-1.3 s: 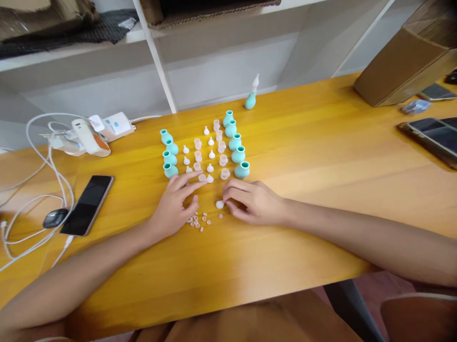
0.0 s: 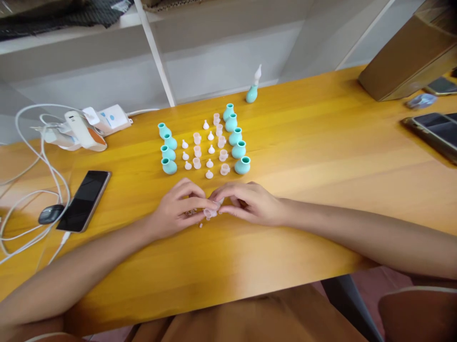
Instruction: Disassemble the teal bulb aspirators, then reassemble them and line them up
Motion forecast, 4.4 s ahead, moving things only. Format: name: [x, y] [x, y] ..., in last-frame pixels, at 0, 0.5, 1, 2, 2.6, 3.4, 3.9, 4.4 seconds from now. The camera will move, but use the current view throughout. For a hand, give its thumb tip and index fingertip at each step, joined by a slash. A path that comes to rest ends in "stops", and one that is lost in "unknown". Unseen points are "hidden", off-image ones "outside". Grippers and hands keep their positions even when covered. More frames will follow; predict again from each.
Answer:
clear plastic chamber: [211, 211] [219, 198] [220, 198] [214, 200] [213, 202] [214, 202] [214, 205] [215, 207]
left hand: [210, 211]/[217, 209] [196, 217]/[204, 215] [202, 212]/[207, 214] [207, 210]/[212, 209] [207, 209]/[207, 210] [208, 210]/[207, 211] [207, 211]/[206, 213] [207, 216]/[207, 215]
right hand: [220, 214]/[215, 204] [224, 202]/[218, 195] [224, 203]/[220, 197] [216, 207]/[218, 200] [215, 208]/[218, 203] [213, 211]/[217, 204] [214, 215]/[219, 208] [216, 218]/[220, 209]

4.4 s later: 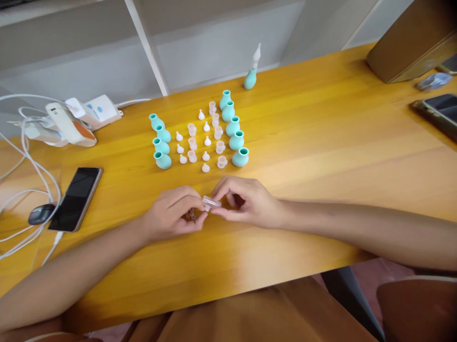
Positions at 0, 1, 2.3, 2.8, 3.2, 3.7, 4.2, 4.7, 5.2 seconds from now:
white cone nozzle tip: hidden [214, 194] [213, 195] [199, 197] [204, 199] [205, 200] [207, 204] [207, 209] [209, 214]
clear plastic chamber: [211, 202] [214, 209] [222, 185] [220, 188] [217, 199] [214, 199] [214, 203] [214, 208] [215, 212]
left hand: [203, 211]/[203, 211] [207, 218]/[207, 217] [206, 207]/[213, 203] [199, 198]/[203, 194] [203, 204]/[202, 202] [204, 205]/[202, 203] [204, 212]/[208, 209] [205, 218]/[210, 215] [206, 223]/[209, 222]
right hand: [212, 215]/[217, 205] [217, 222]/[218, 213] [223, 193]/[225, 185] [221, 194]/[223, 187] [221, 207]/[219, 198] [222, 209]/[224, 204] [223, 213]/[222, 210] [225, 217]/[222, 216] [227, 221]/[226, 220]

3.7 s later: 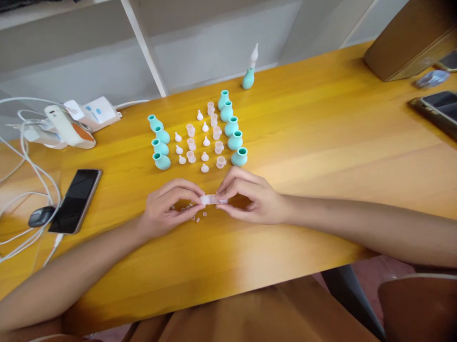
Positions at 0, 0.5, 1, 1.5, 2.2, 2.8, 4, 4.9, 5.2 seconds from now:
white cone nozzle tip: [204, 200] [206, 204] [207, 210] [208, 214] [198, 212] [186, 197] [190, 202] [195, 208] [197, 212]
clear plastic chamber: [214, 199] [214, 203] [214, 209] [214, 212] [213, 211] [203, 196] [206, 200] [208, 205] [209, 209]
teal rubber bulb: [239, 158] [239, 158] [239, 158] [239, 158] [239, 158] [239, 158] [225, 200] [227, 204] [229, 207]
left hand: [204, 205]/[201, 203] [203, 212]/[207, 209] [204, 219]/[210, 216] [206, 223]/[209, 222] [207, 214]/[210, 208] [193, 202]/[194, 193] [197, 207]/[196, 198] [202, 213]/[197, 211] [203, 216]/[201, 213]
right hand: [221, 209]/[223, 205] [222, 213]/[221, 210] [224, 218]/[222, 216] [226, 221]/[225, 220] [219, 229]/[215, 211] [247, 161]/[244, 149] [226, 221]/[223, 193] [229, 197]/[220, 198] [224, 215]/[224, 199]

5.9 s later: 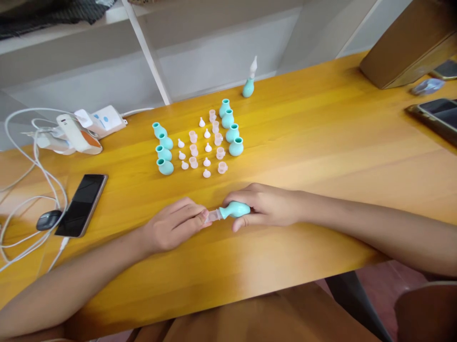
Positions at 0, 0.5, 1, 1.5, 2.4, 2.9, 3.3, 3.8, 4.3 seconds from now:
clear plastic chamber: [214, 216] [216, 216] [217, 222] [214, 219] [212, 213] [214, 218] [218, 221] [218, 226] [216, 227]
teal rubber bulb: [236, 210] [238, 209] [239, 215] [236, 214] [232, 210] [232, 215] [234, 218] [233, 224] [236, 224]
left hand: [201, 224]/[209, 222] [201, 223]/[211, 220] [205, 229]/[205, 232] [206, 227]/[209, 223] [210, 223]/[208, 223] [205, 223]/[210, 228] [208, 227]/[205, 236] [211, 231]/[209, 240] [202, 236]/[213, 236]
right hand: [233, 233]/[229, 215] [238, 232]/[235, 219] [236, 233]/[247, 227] [231, 237]/[225, 216] [229, 228]/[221, 202] [228, 222]/[226, 207] [231, 227]/[224, 212] [231, 233]/[223, 216] [229, 242]/[219, 223]

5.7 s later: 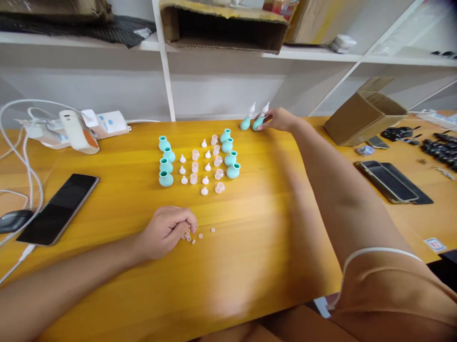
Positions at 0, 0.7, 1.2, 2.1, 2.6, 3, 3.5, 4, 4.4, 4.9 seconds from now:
white cone nozzle tip: [204, 191] [204, 191] [204, 191] [208, 199] [211, 204] [211, 205] [208, 222] [207, 217] stops
left hand: [185, 218]/[192, 234] [188, 220]/[195, 236] [183, 218]/[191, 233] [191, 228]/[196, 227] [192, 226]/[195, 225] [194, 225]/[195, 227] [198, 222]/[196, 223] [200, 222]/[195, 224] [199, 223]/[197, 226] [199, 221]/[202, 223]
right hand: [257, 130]/[256, 122] [266, 124]/[268, 118] [242, 186]/[251, 194] [216, 206]/[210, 206] [216, 207]/[214, 204] [205, 207]/[215, 206] [209, 209]/[222, 226] [208, 206]/[221, 224] [207, 206]/[217, 224] [206, 206]/[215, 222]

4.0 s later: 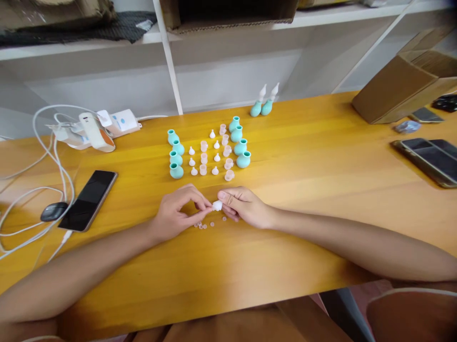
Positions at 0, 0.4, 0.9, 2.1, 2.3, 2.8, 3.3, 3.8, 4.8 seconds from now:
white cone nozzle tip: [217, 205] [216, 205] [215, 203] [214, 206] [215, 207] [217, 210] [219, 217] [219, 216] [205, 199]
left hand: [210, 210]/[205, 212] [210, 211]/[207, 214] [209, 209]/[211, 211] [209, 207]/[209, 208] [210, 209]/[210, 209] [214, 214]/[212, 213] [215, 219]/[215, 217] [215, 220]/[214, 218] [201, 201]/[207, 198]
right hand: [217, 194]/[232, 212] [216, 194]/[227, 212] [215, 194]/[225, 210] [216, 197]/[224, 212] [216, 198]/[225, 214] [216, 202]/[226, 218] [215, 210]/[221, 225] [216, 208]/[221, 224] [247, 175]/[240, 182]

